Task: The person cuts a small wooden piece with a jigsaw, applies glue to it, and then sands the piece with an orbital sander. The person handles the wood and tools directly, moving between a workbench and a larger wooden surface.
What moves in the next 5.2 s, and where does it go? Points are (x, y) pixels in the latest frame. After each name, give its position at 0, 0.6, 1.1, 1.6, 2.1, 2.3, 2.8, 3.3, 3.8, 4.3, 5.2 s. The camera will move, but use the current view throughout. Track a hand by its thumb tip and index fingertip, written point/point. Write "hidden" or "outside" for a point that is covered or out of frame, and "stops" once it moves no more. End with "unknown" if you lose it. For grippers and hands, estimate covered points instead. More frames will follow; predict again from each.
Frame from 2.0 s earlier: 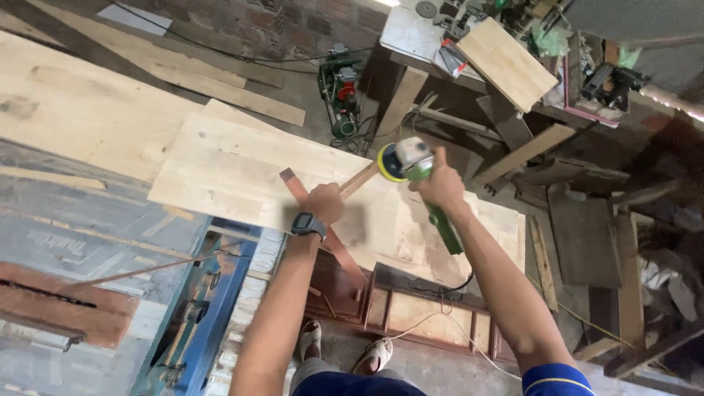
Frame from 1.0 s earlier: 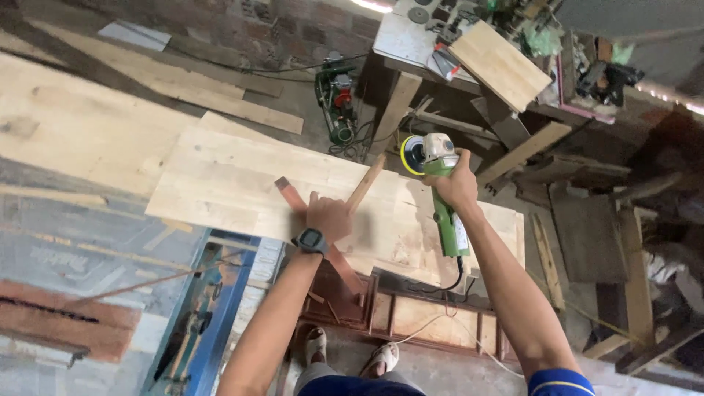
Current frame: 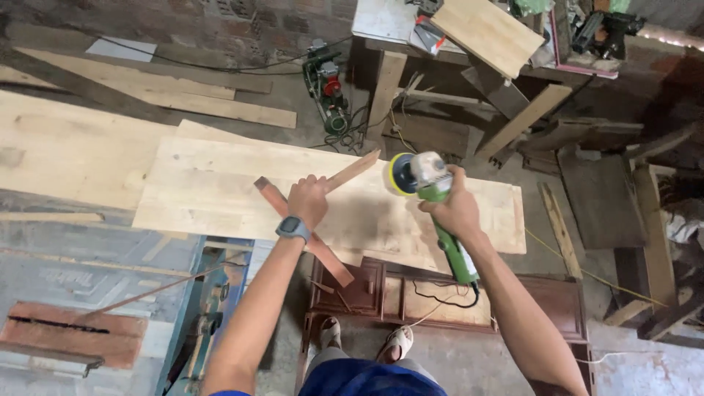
green angle grinder with yellow sanding disc: (440, 211) (398, 204) (402, 198) (398, 201) (424, 190) (406, 198) (429, 192) (406, 198) (398, 201) (429, 189) (409, 213)
thin light-brown wooden stick: (343, 176) (336, 185) (340, 183) (339, 184) (347, 180) (346, 181) (349, 176) (345, 178) (336, 183) (348, 177) (346, 190)
left hand: (326, 186)/(323, 196) (328, 188)/(324, 201) (323, 197)/(321, 199) (331, 190)/(324, 194) (333, 192)/(325, 199) (330, 188)/(323, 196) (328, 190)/(323, 195) (331, 185)/(329, 197) (338, 182)/(327, 192) (331, 192)/(330, 191) (336, 209)/(325, 210)
right hand: (415, 209)/(442, 172) (381, 208)/(393, 168) (387, 200)/(402, 164) (378, 205)/(393, 168) (400, 188)/(424, 152) (383, 199)/(401, 161) (406, 190)/(431, 154) (387, 201)/(403, 163) (378, 201)/(395, 165) (408, 184)/(435, 152) (389, 214)/(405, 175)

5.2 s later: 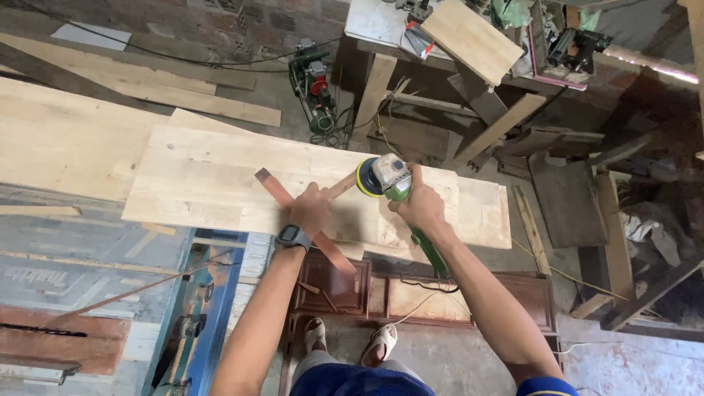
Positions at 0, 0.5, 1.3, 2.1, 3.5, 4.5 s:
green angle grinder with yellow sanding disc: (408, 207) (429, 197) (448, 204) (391, 209) (480, 236) (447, 262)
thin light-brown wooden stick: (342, 186) (349, 182) (343, 178) (331, 189) (353, 166) (318, 189)
left hand: (332, 204)/(321, 205) (339, 220)/(322, 202) (321, 192)/(324, 200) (316, 202)/(312, 201) (366, 162)/(352, 173) (411, 323)/(410, 291)
right hand: (389, 208)/(404, 170) (406, 194)/(428, 160) (425, 195)/(457, 169) (373, 213)/(382, 172) (460, 221)/(500, 211) (452, 242)/(468, 237)

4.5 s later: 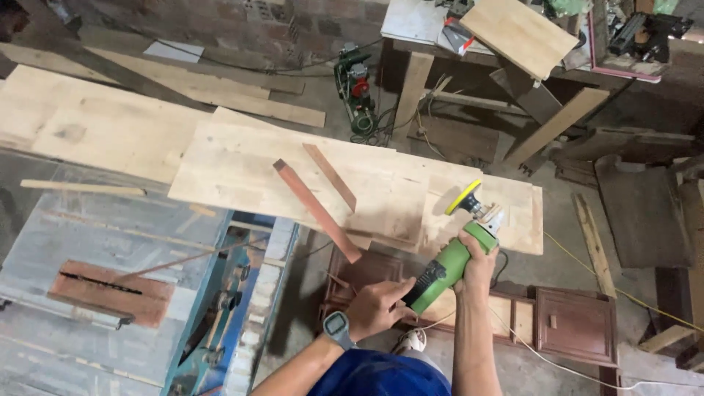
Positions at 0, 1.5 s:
green angle grinder with yellow sanding disc: (455, 256) (244, 152)
thin light-brown wooden stick: (331, 176) (395, 181)
left hand: (413, 314)/(414, 281) (263, 202)/(235, 182)
right hand: (461, 236)/(482, 233) (408, 208)/(404, 210)

